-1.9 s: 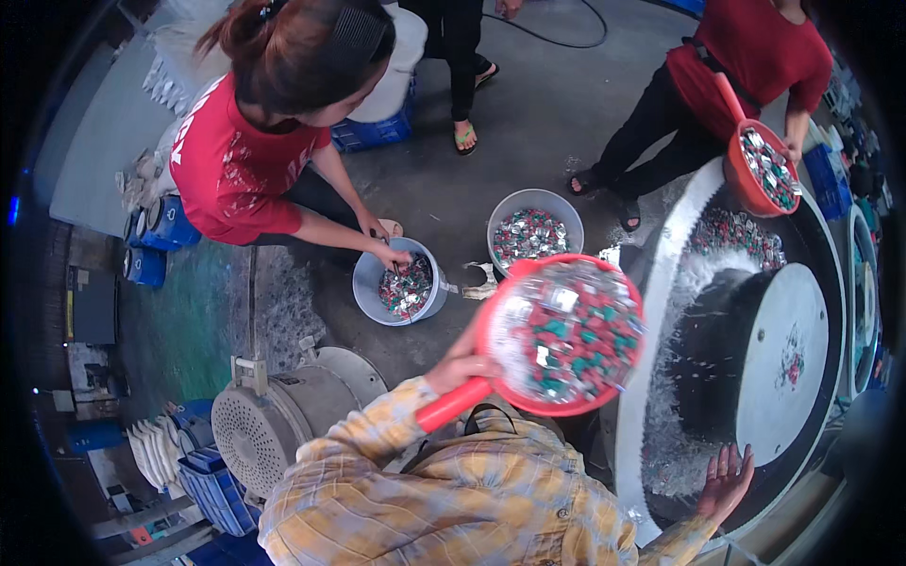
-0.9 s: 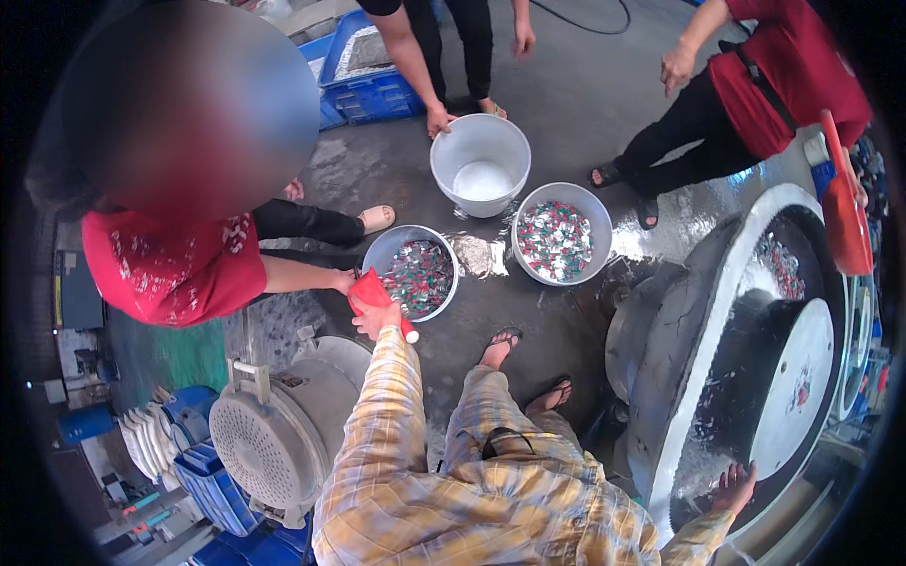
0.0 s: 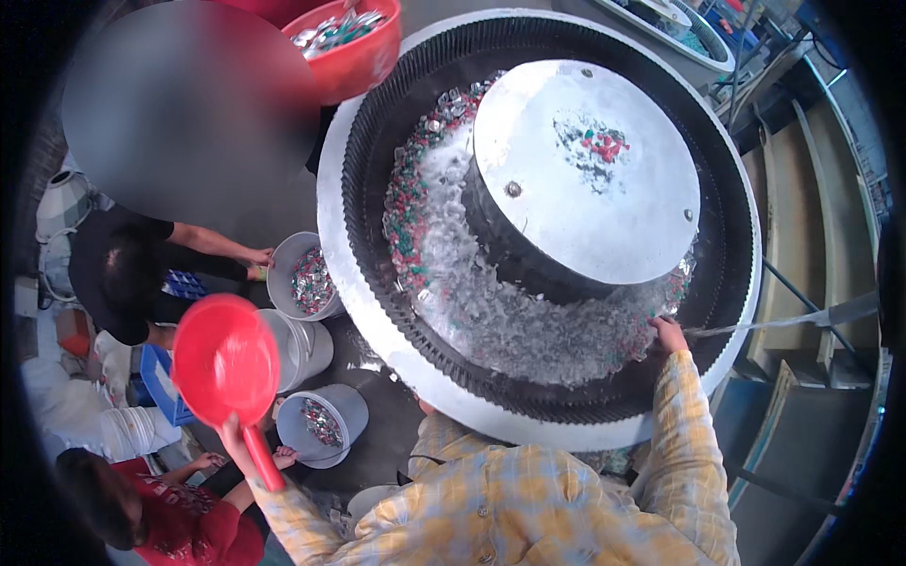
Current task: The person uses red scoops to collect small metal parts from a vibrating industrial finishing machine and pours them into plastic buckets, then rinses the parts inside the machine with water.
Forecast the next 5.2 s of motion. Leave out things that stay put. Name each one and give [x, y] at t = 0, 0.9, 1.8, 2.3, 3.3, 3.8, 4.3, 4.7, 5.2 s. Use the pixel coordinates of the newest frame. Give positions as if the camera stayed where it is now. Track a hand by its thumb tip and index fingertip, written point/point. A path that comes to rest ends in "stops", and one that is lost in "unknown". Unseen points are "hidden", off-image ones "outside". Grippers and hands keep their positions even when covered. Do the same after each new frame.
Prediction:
red plastic scoop: [225, 362] [412, 132] [431, 256] [456, 311] [444, 330] [275, 326] [260, 323] [263, 306] [253, 303]
left hand: [233, 418]/[217, 398] [413, 152]/[437, 135] [407, 284]/[434, 228] [435, 320]/[440, 261] [382, 368]/[394, 305] [253, 381]/[247, 343] [275, 346]/[237, 322] [273, 336]/[245, 300] unknown
right hand: [650, 318]/[654, 316] [593, 336]/[624, 327] [470, 318]/[486, 325] [476, 317]/[494, 322] [619, 314]/[606, 271] [633, 354]/[627, 337] [654, 435]/[658, 429] [677, 497]/[683, 495] unknown

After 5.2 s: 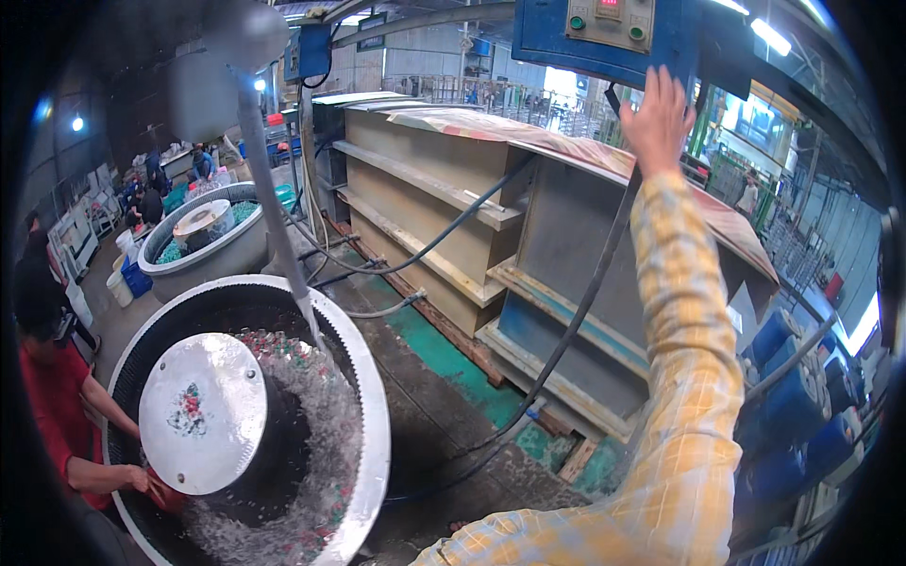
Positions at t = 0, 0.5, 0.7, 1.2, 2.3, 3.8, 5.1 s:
red plastic scoop: hidden hidden outside [192, 545] [247, 550] [318, 529] hidden
right hand: [630, 99]/[654, 73] [619, 47]/[631, 24] [603, 101]/[614, 77] [356, 430]/[349, 419] [354, 468]/[361, 442] [287, 432]/[287, 437] [338, 437]/[345, 431]

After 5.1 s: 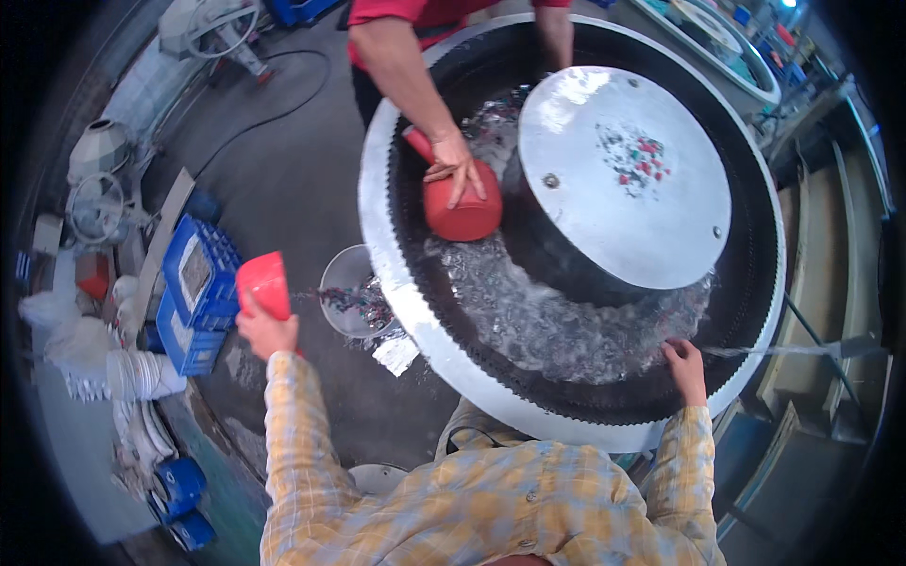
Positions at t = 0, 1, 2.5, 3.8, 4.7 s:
red plastic scoop: [263, 287] [460, 194] [529, 296] [494, 226] [494, 226]
left hand: [286, 319]/[240, 290] [442, 229]/[465, 183] [495, 327]/[497, 267] [535, 328]/[529, 319] [479, 234]/[483, 226]
right hand: [664, 344]/[668, 342] [659, 298]/[684, 282] [487, 321]/[507, 315] [518, 313]/[507, 314] [583, 344]/[621, 331]

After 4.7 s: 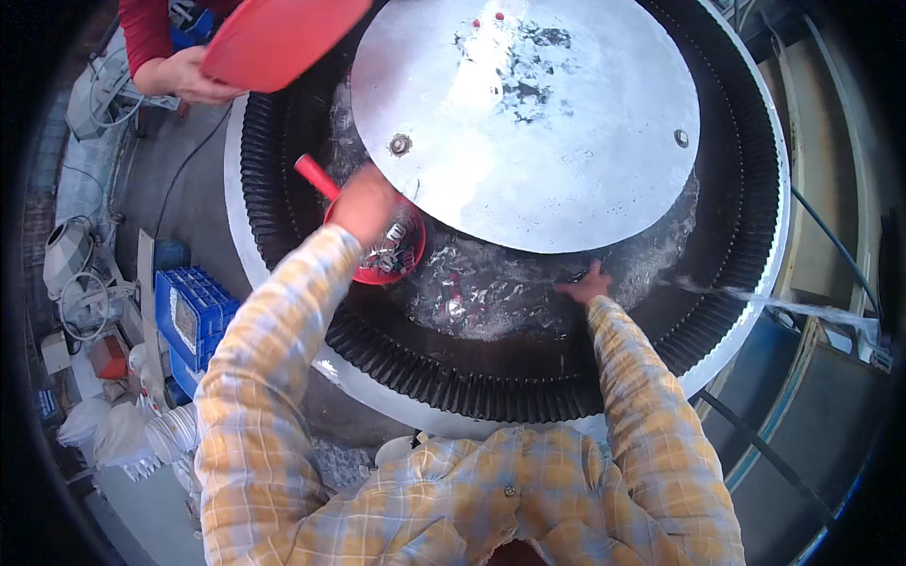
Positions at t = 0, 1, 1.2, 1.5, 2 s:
handful of metal parts and colored stones: hidden [458, 292] [399, 260] [376, 224] [376, 224]
left hand: [382, 211]/[385, 198] [432, 326]/[444, 297] [384, 290]/[394, 259] [414, 252]/[419, 233] [447, 281]/[448, 246]
right hand: [552, 287]/[596, 260] [440, 305]/[471, 278] [386, 287]/[411, 250] [481, 298]/[494, 259] [484, 308]/[506, 270]

